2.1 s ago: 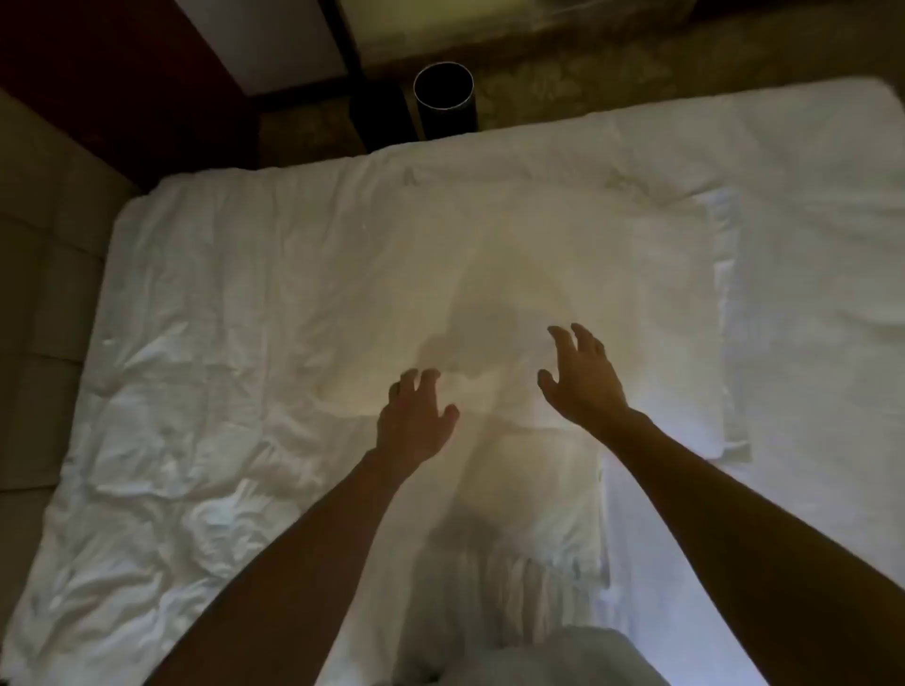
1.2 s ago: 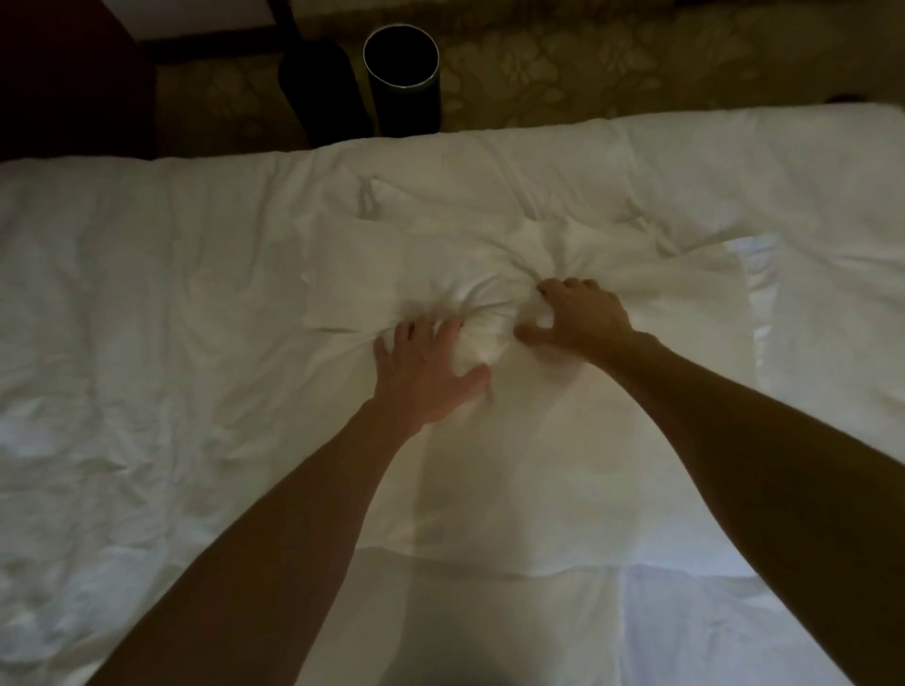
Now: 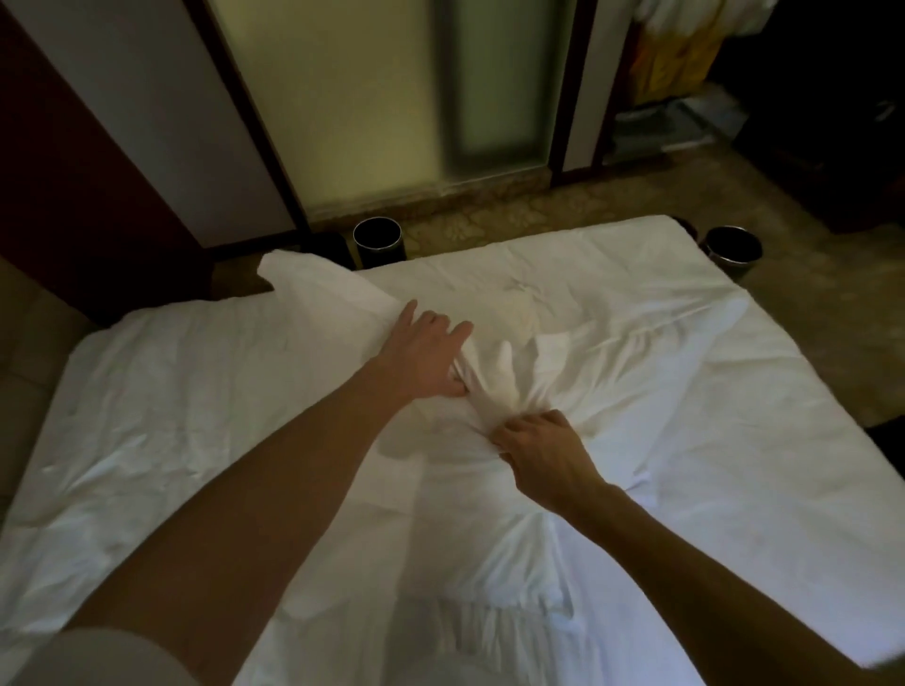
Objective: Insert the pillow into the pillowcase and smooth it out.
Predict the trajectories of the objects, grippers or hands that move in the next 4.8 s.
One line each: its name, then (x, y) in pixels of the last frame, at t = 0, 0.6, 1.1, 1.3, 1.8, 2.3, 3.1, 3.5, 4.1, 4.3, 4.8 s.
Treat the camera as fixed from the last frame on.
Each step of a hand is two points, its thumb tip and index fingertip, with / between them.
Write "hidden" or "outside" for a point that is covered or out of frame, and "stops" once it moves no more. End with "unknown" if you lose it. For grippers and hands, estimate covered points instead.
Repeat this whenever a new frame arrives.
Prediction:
white pillow in pillowcase: (509, 410) (477, 480) (469, 499) (464, 501) (448, 527) (454, 540) (455, 495) (486, 532) (464, 512) (482, 511) (501, 507)
left hand: (468, 385)/(463, 326) (401, 440)/(395, 401) (335, 444)/(319, 409) (300, 432)/(286, 408) (231, 445)/(200, 427) (254, 444)/(252, 412) (371, 442)/(352, 423) (503, 481)/(485, 473) (440, 450)/(431, 451) (454, 443)/(436, 445) (442, 443)/(438, 437)
right hand: (514, 463)/(504, 454) (492, 453)/(482, 387) (433, 458)/(433, 408) (428, 429)/(424, 423) (376, 440)/(347, 411) (356, 459)/(321, 427) (534, 449)/(521, 437) (534, 504)/(538, 488) (716, 443)/(709, 415) (744, 431)/(746, 380) (761, 422)/(763, 436)

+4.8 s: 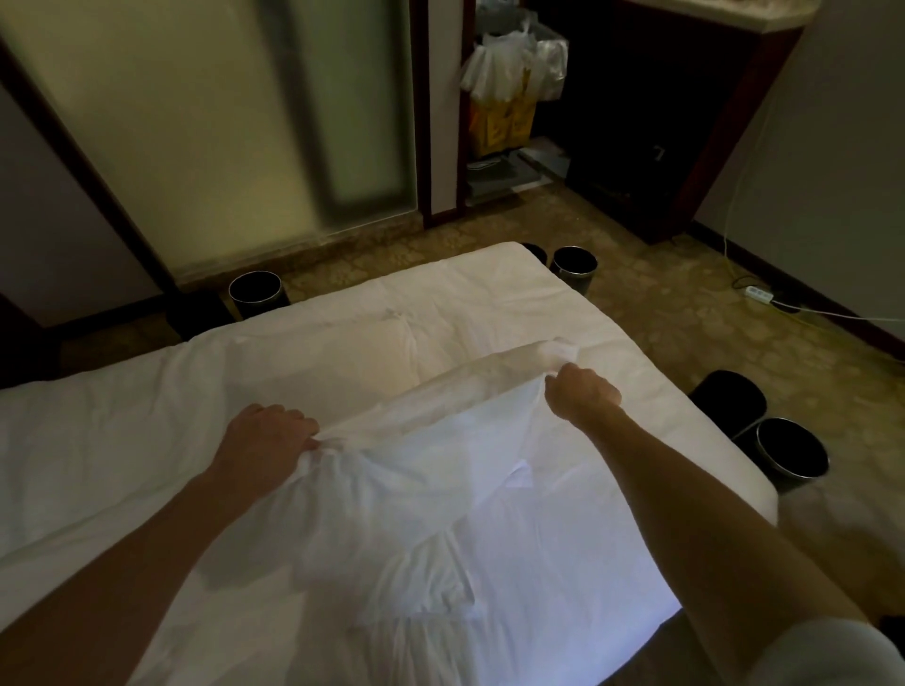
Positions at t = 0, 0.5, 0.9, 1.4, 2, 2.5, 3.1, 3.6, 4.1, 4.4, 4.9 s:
white pillow in pillowcase: (361, 495) (340, 493) (333, 503) (352, 496) (348, 500) (305, 556) outside outside outside outside outside
left hand: (305, 455)/(298, 448) (305, 457)/(306, 450) (243, 514)/(226, 503) (192, 514)/(195, 492) (173, 552)/(176, 518) (93, 652)/(90, 608) outside outside outside outside outside
right hand: (558, 378)/(563, 389) (385, 427)/(374, 386) (373, 419)/(377, 413) (444, 429)/(436, 399) (442, 399)/(435, 394) (425, 418)/(418, 410) outside outside outside outside outside

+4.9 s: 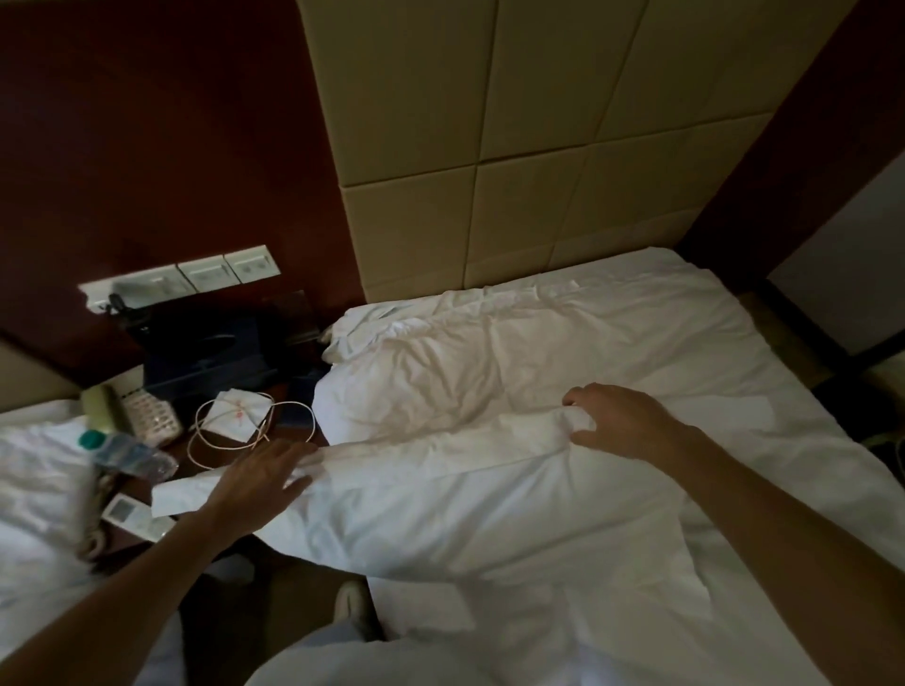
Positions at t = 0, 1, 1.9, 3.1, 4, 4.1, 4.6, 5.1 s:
white pillow in pillowcase: (452, 498) (495, 350) (421, 241) (412, 226) (387, 219) (384, 232) stops
left hand: (306, 487)/(312, 450) (343, 314)/(344, 287) (319, 209)/(319, 194) (321, 205)/(317, 193) (274, 192)/(272, 186) (269, 198)/(268, 188) (271, 191)/(266, 183) (279, 216)/(281, 204)
right hand: (570, 433)/(565, 399) (676, 288)/(672, 278) (535, 178)/(536, 177) (505, 191)/(500, 190) (514, 155)/(502, 151) (505, 158)/(491, 154) (485, 164)/(478, 159) (478, 167)/(479, 172)

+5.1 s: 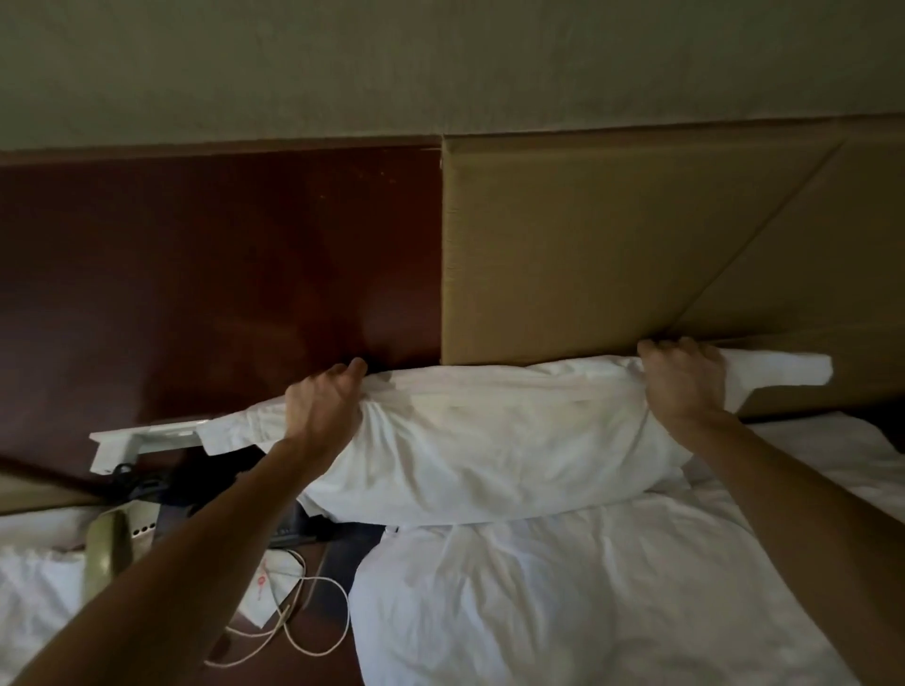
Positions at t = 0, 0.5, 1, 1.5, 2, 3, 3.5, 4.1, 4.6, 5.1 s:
white pillow in pillowcase: (495, 441) (500, 438) (494, 437) (456, 443) (461, 434) (448, 416) (521, 383) stops
left hand: (348, 398)/(354, 383) (409, 412)/(409, 369) (460, 444)/(475, 407) (546, 413)/(532, 410) (620, 414)/(631, 386) (637, 425)/(646, 368) (722, 630)/(731, 544) outside outside outside
right hand: (661, 371)/(659, 374) (633, 432)/(637, 371) (633, 466)/(643, 406) (720, 518)/(739, 463) (773, 413)/(786, 411) (725, 431)/(737, 385) outside outside outside outside

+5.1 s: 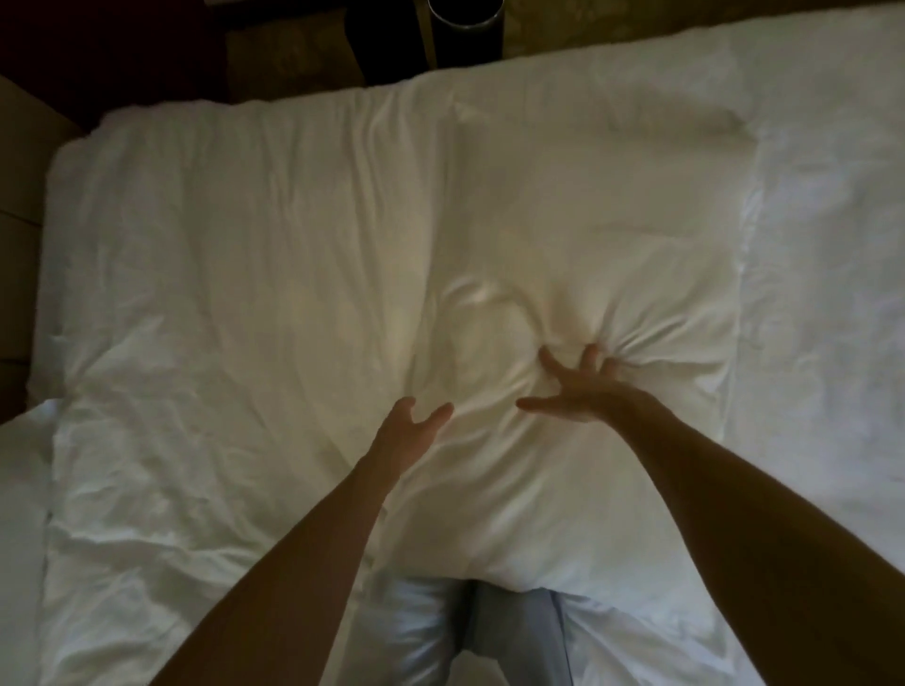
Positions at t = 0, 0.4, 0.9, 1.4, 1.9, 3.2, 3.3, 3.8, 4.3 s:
white pillow in pillowcase: (573, 361) (581, 355) (543, 392) (283, 432) (213, 570) (185, 642) (179, 651) (174, 649) (247, 642)
left hand: (453, 405)/(412, 398) (475, 402)/(441, 399) (448, 336)/(436, 288) (19, 565)/(15, 490) outside outside outside outside outside
right hand: (513, 404)/(544, 345) (519, 419)/(543, 347) (515, 309)/(484, 215) (101, 481)/(85, 465) outside outside outside outside outside

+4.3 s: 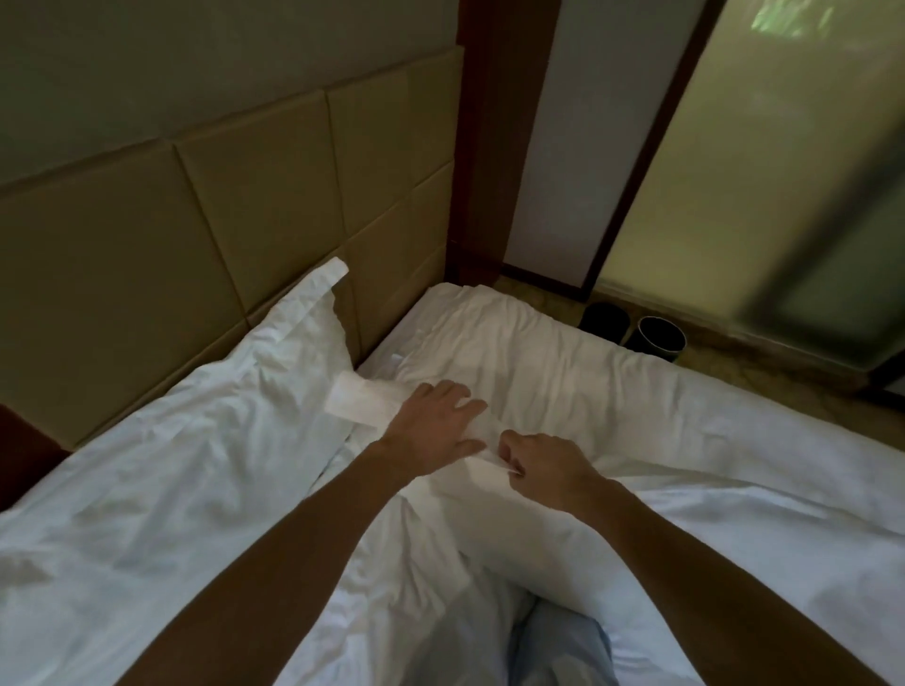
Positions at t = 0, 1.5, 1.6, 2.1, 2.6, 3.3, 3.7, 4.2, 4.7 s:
white pillow in pillowcase: (594, 545) (612, 506) (617, 507) (614, 509) (595, 519) (593, 546) (568, 534) (575, 550) (523, 545)
left hand: (480, 439)/(478, 405) (588, 475)/(596, 456) (647, 494)/(641, 461) (664, 510)/(673, 464) (648, 523)/(643, 511) (663, 524)/(654, 523) (670, 533)/(659, 534) (525, 481)/(522, 462) (522, 459)/(517, 459)
right hand: (512, 465)/(508, 454) (767, 498)/(763, 493) (772, 512)/(771, 501) (768, 573)/(769, 558) outside/(867, 654) outside (742, 612)/(741, 578) (774, 604)/(760, 599) (546, 544)/(556, 509)

